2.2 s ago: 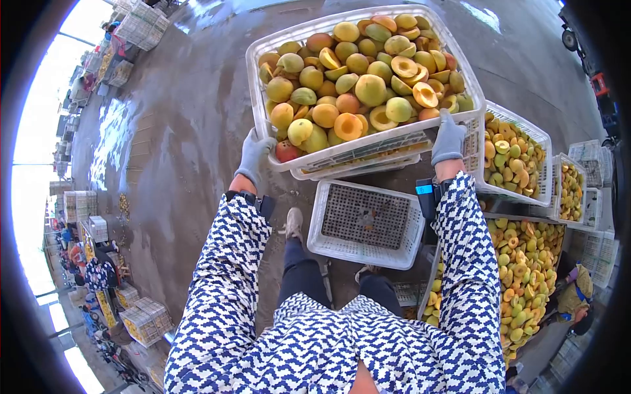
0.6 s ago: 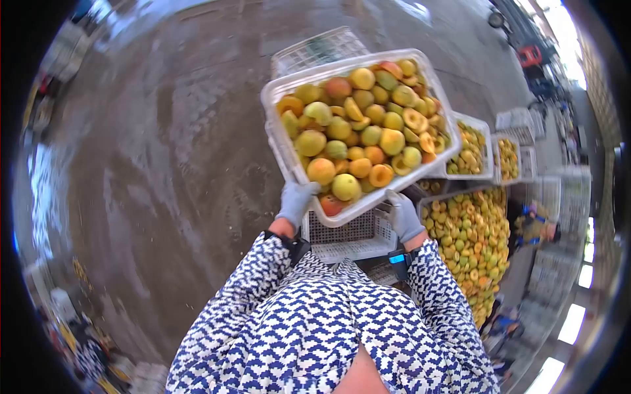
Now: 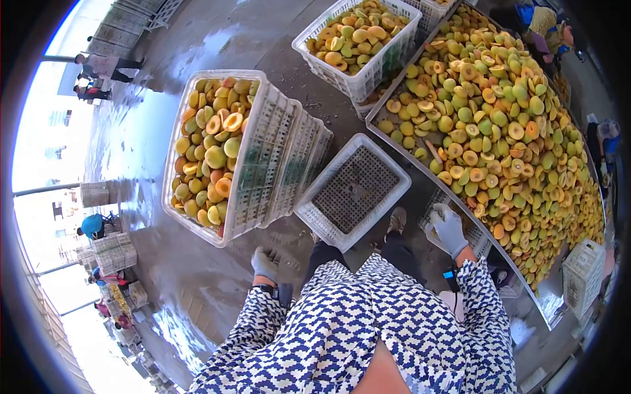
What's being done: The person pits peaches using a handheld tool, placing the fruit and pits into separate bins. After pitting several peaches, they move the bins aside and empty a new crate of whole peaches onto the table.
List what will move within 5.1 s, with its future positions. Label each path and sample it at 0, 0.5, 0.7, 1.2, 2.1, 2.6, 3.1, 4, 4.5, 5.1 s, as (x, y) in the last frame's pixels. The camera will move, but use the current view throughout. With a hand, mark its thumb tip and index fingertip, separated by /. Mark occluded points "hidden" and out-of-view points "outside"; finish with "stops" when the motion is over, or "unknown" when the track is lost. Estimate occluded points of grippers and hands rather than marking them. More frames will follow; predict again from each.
wooden-handled pitting tool: (434, 151) (434, 151) (434, 151) (434, 151) (434, 151) (441, 162) (449, 175) (476, 221) (477, 217) (465, 223)
orange peach half: hidden hidden hidden hidden hidden hidden hidden (466, 165) (463, 216) (455, 213)
left hand: (255, 243)/(261, 242) (314, 215)/(315, 213) (335, 214)/(335, 212) (406, 205)/(407, 203) (434, 157)/(427, 152) (427, 138)/(422, 131) (454, 177)/(455, 171) (465, 169)/(465, 157) (463, 219)/(466, 208) (458, 212)/(459, 207)
right hand: (433, 214)/(433, 207) (454, 248)/(455, 242) (460, 263)/(461, 258) (478, 282)/(479, 278) (473, 233)/(474, 227) (462, 227)/(463, 220) (455, 244)/(459, 239) (475, 231)/(473, 225) (475, 226)/(472, 224) (463, 231)/(463, 228)

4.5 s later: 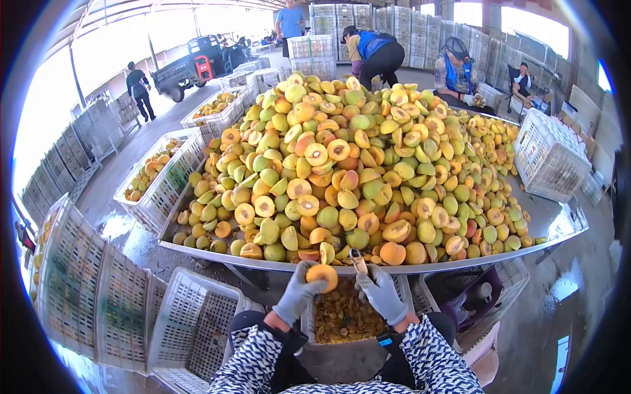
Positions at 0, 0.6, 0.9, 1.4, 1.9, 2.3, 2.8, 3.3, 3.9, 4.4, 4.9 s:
wooden-handled pitting tool: (360, 264) (345, 289) (353, 295) (343, 294) (360, 273) (367, 272) (349, 287) (346, 301) (345, 309) (338, 306) (344, 306)
orange peach half: (321, 278) (314, 285) (327, 285) (330, 281) (343, 276) (352, 277) (325, 283) (338, 291) (335, 299) (336, 291) (345, 295)
left hand: (325, 282)/(318, 264) (314, 280)/(316, 275) (313, 274)/(329, 277) (310, 270)/(327, 269) (341, 272)/(343, 264) (360, 285)/(357, 263) (326, 276)/(333, 265) (321, 284)/(333, 280) (319, 290)/(332, 286) (326, 282)/(333, 280) (333, 281)/(348, 283)
right hand: (359, 276)/(357, 278) (345, 299)/(344, 296) (352, 307)/(358, 301) (341, 307)/(348, 303) (353, 288)/(359, 281) (362, 282)/(369, 275) (339, 292)/(346, 283) (341, 311)/(347, 307) (345, 319)/(352, 316) (335, 317)/(341, 310) (350, 309)/(344, 321)

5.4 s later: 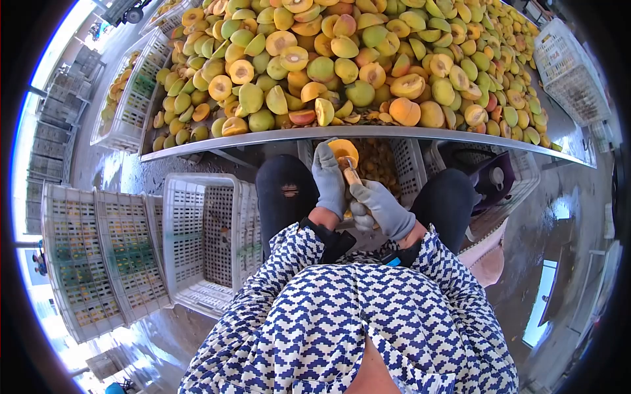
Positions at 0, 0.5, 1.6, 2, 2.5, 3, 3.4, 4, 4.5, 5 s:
wooden-handled pitting tool: (351, 175) hidden (368, 181) (374, 178) (343, 172) (342, 172) (340, 167) (347, 162) (356, 184) (373, 191)
orange peach half: (342, 155) (257, 157) hidden hidden (229, 205) stops
orange peach half: (314, 92) (314, 92) (318, 92) (301, 82) (332, 158) (336, 154) (333, 153) (338, 151) (347, 164) (314, 158)
left hand: (323, 145)/(337, 143) (226, 150)/(240, 142) (318, 107)/(312, 85) (308, 81)/(296, 74) (309, 148)/(332, 143) (315, 146)/(328, 141) (323, 144)/(331, 143) (331, 141)/(338, 147) (346, 151)/(358, 158) (288, 143)/(305, 143)
right hand: (355, 183)/(349, 195) (380, 195)/(382, 190) (367, 199)/(375, 195) (371, 195)/(379, 186) (343, 190)/(352, 186) (343, 192)/(350, 182) (351, 186)/(354, 181) (356, 179)/(359, 172) (357, 200)/(357, 202) (376, 198)/(379, 191)

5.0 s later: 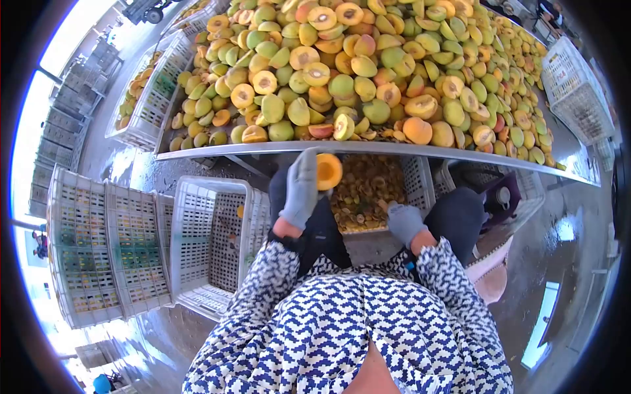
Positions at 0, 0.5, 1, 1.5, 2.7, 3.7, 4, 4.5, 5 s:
wooden-handled pitting tool: (384, 206) (370, 206) (382, 184) (372, 174) (349, 183) (355, 195) (366, 199) (367, 202) (380, 187)
orange peach half: (327, 171) (219, 219) stops
yellow-green peach half: (299, 111) (299, 111) (317, 138) (344, 174) (344, 172) (352, 180) (359, 185) (368, 187) (258, 156)
left hand: (309, 153)/(324, 154) (289, 121)/(286, 101) (306, 146)/(312, 125) (332, 162)/(340, 155) (329, 160)/(339, 156) (345, 165)/(352, 165) (360, 175)/(367, 174) (362, 177)/(374, 172) (249, 147)/(254, 134)
right hand: (386, 213)/(390, 206) (370, 217)/(379, 211) (378, 199)/(384, 191) (361, 187)/(371, 185) (345, 196)/(355, 190) (351, 197)/(353, 202) (365, 210)/(367, 220) (373, 206)/(367, 219) (377, 199)/(378, 205)

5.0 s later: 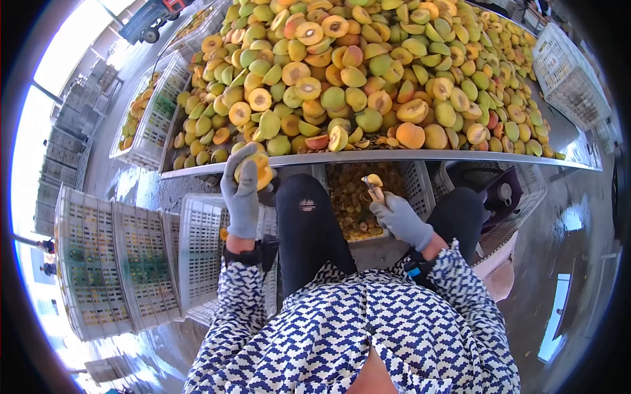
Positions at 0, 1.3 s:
wooden-handled pitting tool: (376, 194) (358, 198)
yellow-green peach half: (254, 171) (248, 258)
pale yellow peach half: (338, 138) (345, 186)
left hand: (245, 163)/(251, 150) (345, 187)/(347, 176)
right hand: (374, 205)/(376, 211) (357, 211)/(368, 208)

